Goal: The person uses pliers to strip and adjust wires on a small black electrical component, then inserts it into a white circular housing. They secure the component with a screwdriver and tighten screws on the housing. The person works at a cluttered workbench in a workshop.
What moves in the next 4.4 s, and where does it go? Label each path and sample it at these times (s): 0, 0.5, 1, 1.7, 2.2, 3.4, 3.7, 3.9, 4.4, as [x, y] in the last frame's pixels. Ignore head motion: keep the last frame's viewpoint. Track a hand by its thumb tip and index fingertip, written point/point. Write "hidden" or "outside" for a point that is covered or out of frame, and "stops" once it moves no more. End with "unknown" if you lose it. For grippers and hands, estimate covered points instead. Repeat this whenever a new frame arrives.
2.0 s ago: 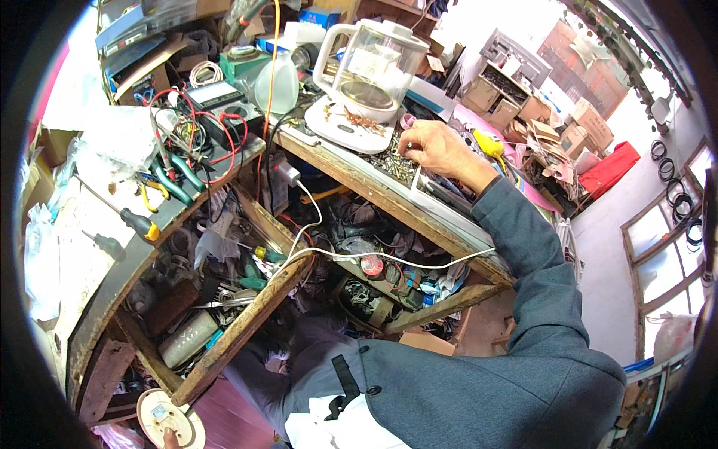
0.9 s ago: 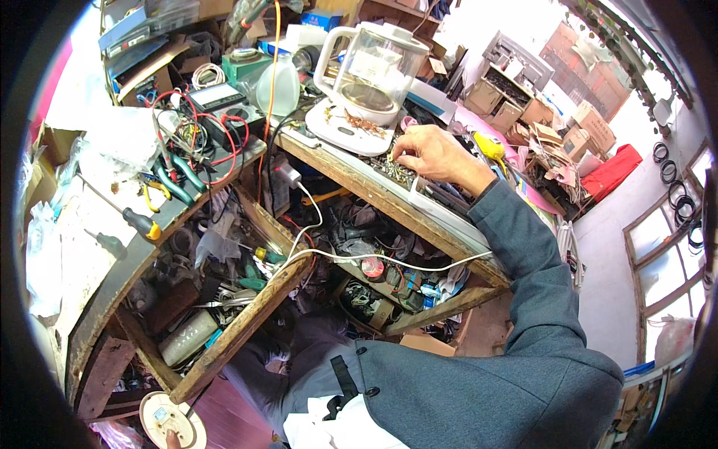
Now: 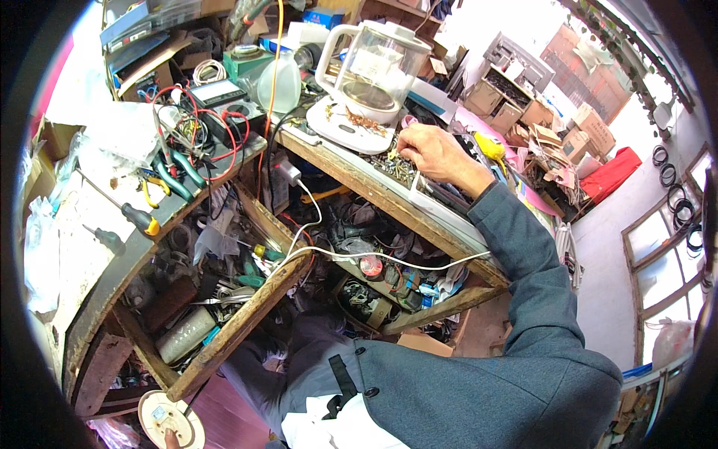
right hand: [404, 153]/[406, 149] [406, 156]/[405, 150] [406, 165]/[407, 160] [403, 161]/[405, 156] [412, 166]/[414, 159] [401, 167]/[399, 162] [398, 167]/[398, 160] [400, 164]/[402, 156] [417, 152]/[420, 151]

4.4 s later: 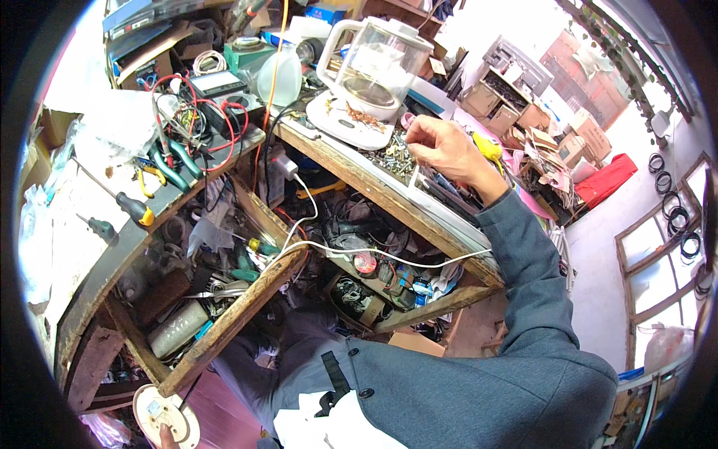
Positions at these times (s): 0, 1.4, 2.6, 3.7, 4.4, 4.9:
round cream plastic kettle base: [166, 416] [201, 440] [200, 437] [204, 428] [194, 429] [195, 430]
long screwdriver with black and yellow handle: [125, 202] [125, 202] [125, 202] [119, 207] [183, 266] [187, 307]
left hand: [163, 424]/[155, 417] [211, 441]/[192, 430] [214, 442]/[192, 430] [206, 438]/[186, 426] [193, 439]/[177, 430] [191, 438]/[179, 430]
right hand: [412, 147]/[415, 146] [198, 432]/[190, 436] [217, 440]/[197, 439] [133, 213]/[137, 191] [173, 203]/[163, 176] [177, 248]/[172, 235]

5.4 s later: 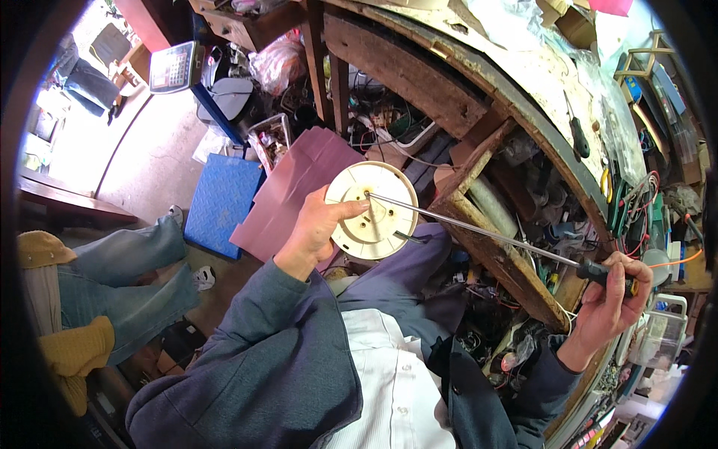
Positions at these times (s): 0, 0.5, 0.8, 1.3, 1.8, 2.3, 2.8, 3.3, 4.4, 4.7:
round cream plastic kettle base: [372, 210] [372, 212] [371, 211] [371, 213] [371, 215] [371, 218] [372, 217] [370, 216] [348, 219] [344, 218]
long screwdriver with black and yellow handle: [578, 266] [576, 270] [578, 277] [578, 290] [569, 315] [564, 333] [578, 283] [578, 252] [567, 241] [554, 261]
left hand: [365, 205]/[363, 186] [363, 203]/[362, 186] [362, 203]/[360, 187] [361, 203]/[360, 189] [362, 205]/[360, 190] [364, 213]/[364, 198] [365, 210]/[365, 197] [363, 209]/[362, 197] [340, 207]/[344, 192] [338, 207]/[339, 183]
right hand: [620, 266]/[626, 265] [618, 272]/[629, 270] [620, 282]/[631, 281] [616, 309]/[635, 301] [585, 349]/[624, 350] [568, 390]/[600, 406] [591, 327]/[612, 272] [596, 290]/[634, 230] [520, 236]/[631, 181] [519, 245]/[620, 194]

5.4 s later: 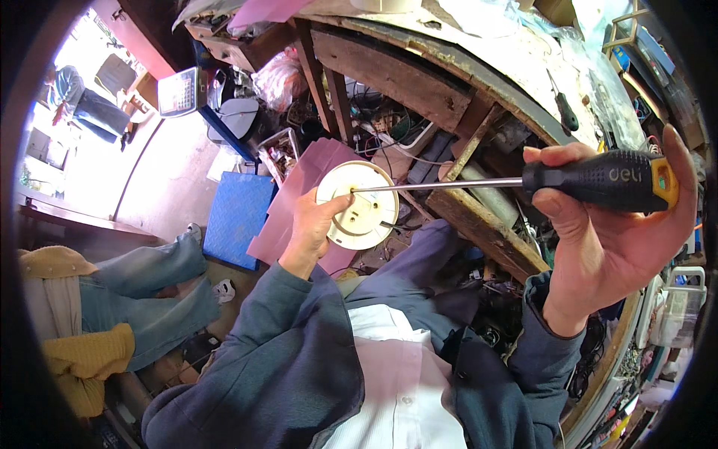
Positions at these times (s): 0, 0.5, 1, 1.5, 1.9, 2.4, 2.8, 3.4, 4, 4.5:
round cream plastic kettle base: [359, 205] [357, 205] [356, 205] [355, 204] [355, 203] [356, 200] [355, 202] [361, 195] [375, 195] [376, 193]
long screwdriver with black and yellow handle: [532, 181] [527, 182] [533, 197] [533, 200] [533, 194] [648, 153] [591, 125] [589, 130] [586, 138] [586, 138]
left hand: [350, 198]/[348, 186] [349, 198]/[348, 187] [347, 199]/[345, 188] [348, 198]/[346, 187] [349, 197]/[348, 186] [346, 195]/[346, 179] [338, 195]/[341, 178] [349, 188]/[348, 172] [365, 188]/[364, 172] [370, 189]/[368, 175]
right hand: [539, 197]/[661, 115] [536, 197]/[659, 116] [544, 210]/[649, 146] [546, 224]/[658, 136] [551, 215]/[647, 133] [645, 163]/[660, 167] [592, 133]/[594, 128] [558, 88]/[562, 87] [400, 209]/[397, 207] [386, 217]/[382, 210]

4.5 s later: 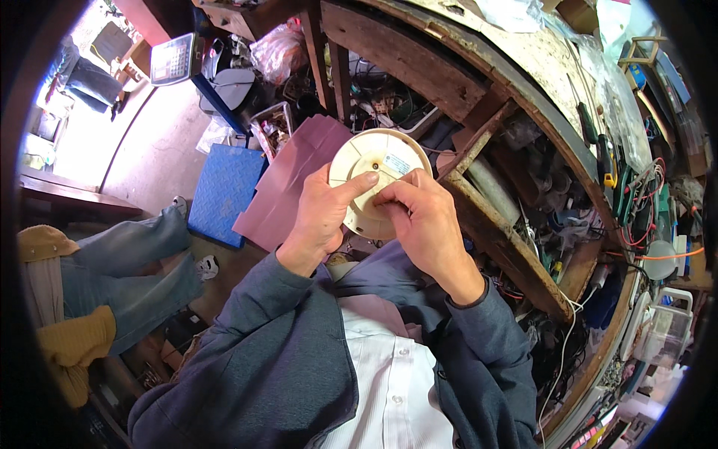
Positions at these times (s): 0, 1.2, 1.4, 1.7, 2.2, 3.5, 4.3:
round cream plastic kettle base: [379, 180] [378, 188] [374, 185] [371, 177] [355, 166] stops
long screwdriver with black and yellow handle: [605, 153] [603, 145] [599, 143] [627, 145] [610, 237] [590, 242] [589, 244]
left hand: [373, 175]/[372, 159] [367, 199]/[372, 166] [361, 203]/[364, 164] [359, 192]/[358, 160] [350, 176]/[344, 149] stops
right hand: [388, 206]/[384, 198] [603, 151]/[611, 144] [595, 146]/[604, 139] [628, 152]/[636, 139] [654, 247]/[664, 223] [635, 259]/[649, 235] [637, 259]/[649, 237]

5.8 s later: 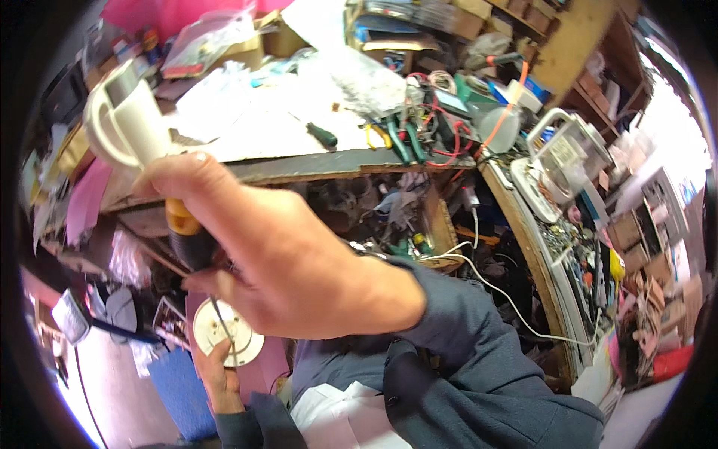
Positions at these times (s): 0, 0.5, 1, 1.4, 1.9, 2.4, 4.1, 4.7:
round cream plastic kettle base: [229, 332] [226, 337] [224, 336] [219, 338] [216, 323] [215, 318] [220, 312] [226, 307]
long screwdriver with black and yellow handle: [195, 249] [202, 257] [206, 255] [193, 237] [203, 214] [210, 199] [347, 135] [347, 135]
left hand: [226, 342]/[210, 317] [223, 343]/[208, 319] [223, 342]/[209, 319] [215, 338]/[205, 319] [212, 322]/[206, 309] [208, 320]/[205, 311] [214, 319]/[218, 315] [218, 327]/[219, 309]
right hand: [186, 287]/[161, 197] [191, 293]/[163, 200] [199, 271]/[167, 181] [206, 263]/[199, 188] [219, 245]/[237, 161] [212, 233]/[244, 126] [520, 197]/[521, 195] [561, 246]/[558, 240]

